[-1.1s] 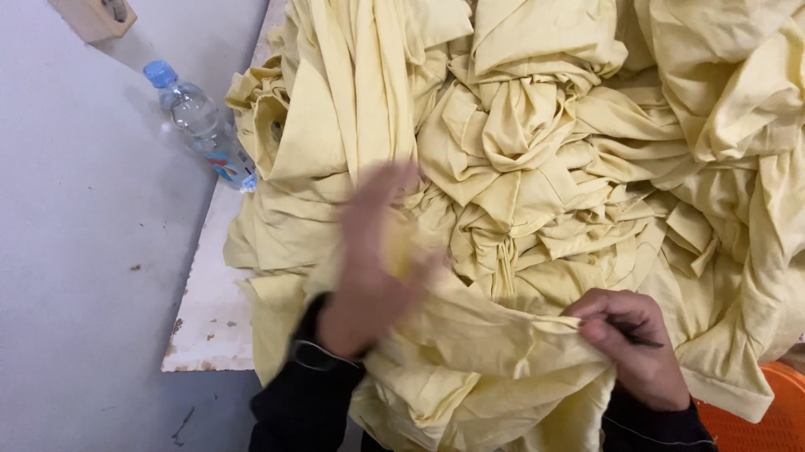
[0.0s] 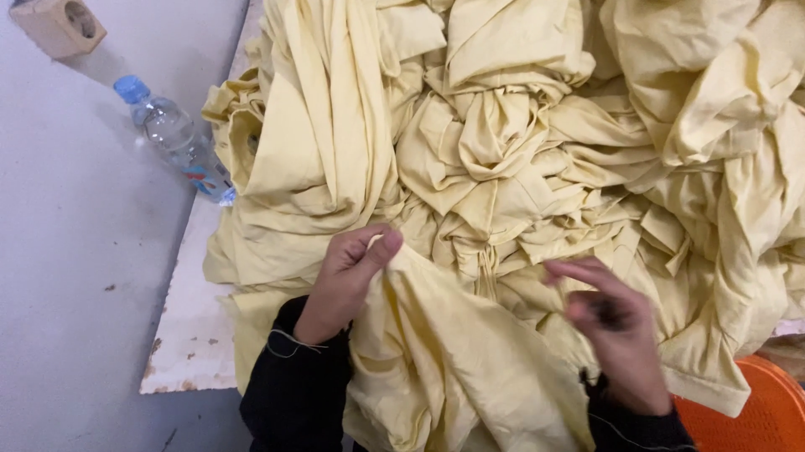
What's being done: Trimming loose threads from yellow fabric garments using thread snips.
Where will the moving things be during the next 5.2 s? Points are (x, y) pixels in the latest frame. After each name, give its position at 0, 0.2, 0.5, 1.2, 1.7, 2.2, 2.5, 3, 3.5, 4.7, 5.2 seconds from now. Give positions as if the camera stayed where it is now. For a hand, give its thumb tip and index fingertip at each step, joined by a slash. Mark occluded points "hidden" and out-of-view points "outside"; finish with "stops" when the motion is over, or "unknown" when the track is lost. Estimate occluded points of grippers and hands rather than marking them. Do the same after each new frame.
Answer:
pale yellow garment: (453, 364) (446, 369) (445, 350) (458, 343) (478, 362) (476, 373) (480, 388) (477, 375) (474, 388) (483, 374) (486, 372)
black thread snips: (608, 311) (532, 293) (531, 298) (594, 321) (628, 299) (574, 305) (516, 338) (597, 322) (525, 345) (559, 309) (581, 319)
left hand: (398, 233)/(373, 268) (412, 240)/(423, 270) (376, 238)/(365, 247) (340, 194)/(350, 212) (414, 265)/(407, 229) (442, 296)/(452, 306) (478, 319)/(487, 307) (463, 307)/(466, 295) (480, 314)/(495, 302) (469, 314)/(471, 305) (458, 302)/(443, 342)
right hand: (560, 303)/(555, 267) (483, 305)/(484, 235) (487, 314)/(490, 310) (552, 328)/(549, 309) (597, 290)/(602, 318) (532, 280)/(536, 258) (471, 319)/(479, 295) (547, 313)/(550, 313) (487, 317)/(490, 298) (526, 295)/(514, 271) (534, 290)/(537, 274)

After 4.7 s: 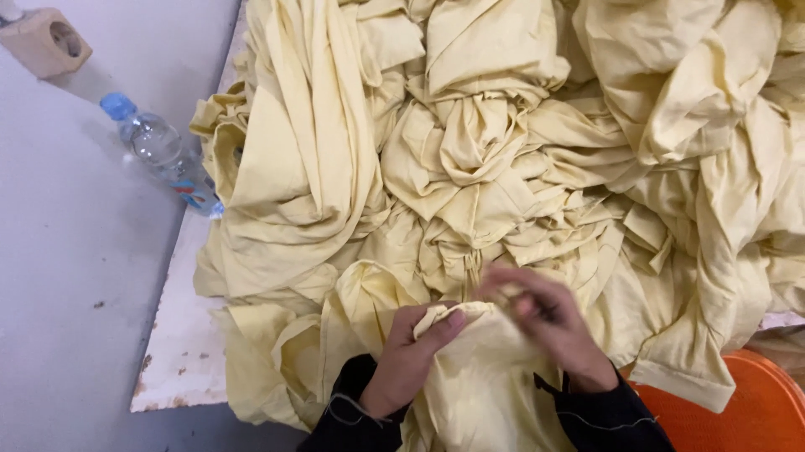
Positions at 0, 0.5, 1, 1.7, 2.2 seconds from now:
pale yellow garment: (472, 377) (471, 375) (468, 376) (462, 377) (455, 367)
black thread snips: (543, 309) (564, 318) (536, 324) (535, 279) (547, 298)
left hand: (456, 318)/(458, 309) (442, 306)/(429, 346) (466, 312)/(463, 338) (442, 314)/(452, 323) (397, 277)/(384, 296)
right hand: (511, 296)/(498, 273) (518, 291)/(520, 275) (493, 306)/(488, 313) (503, 260)/(496, 261) (508, 305)/(512, 311)

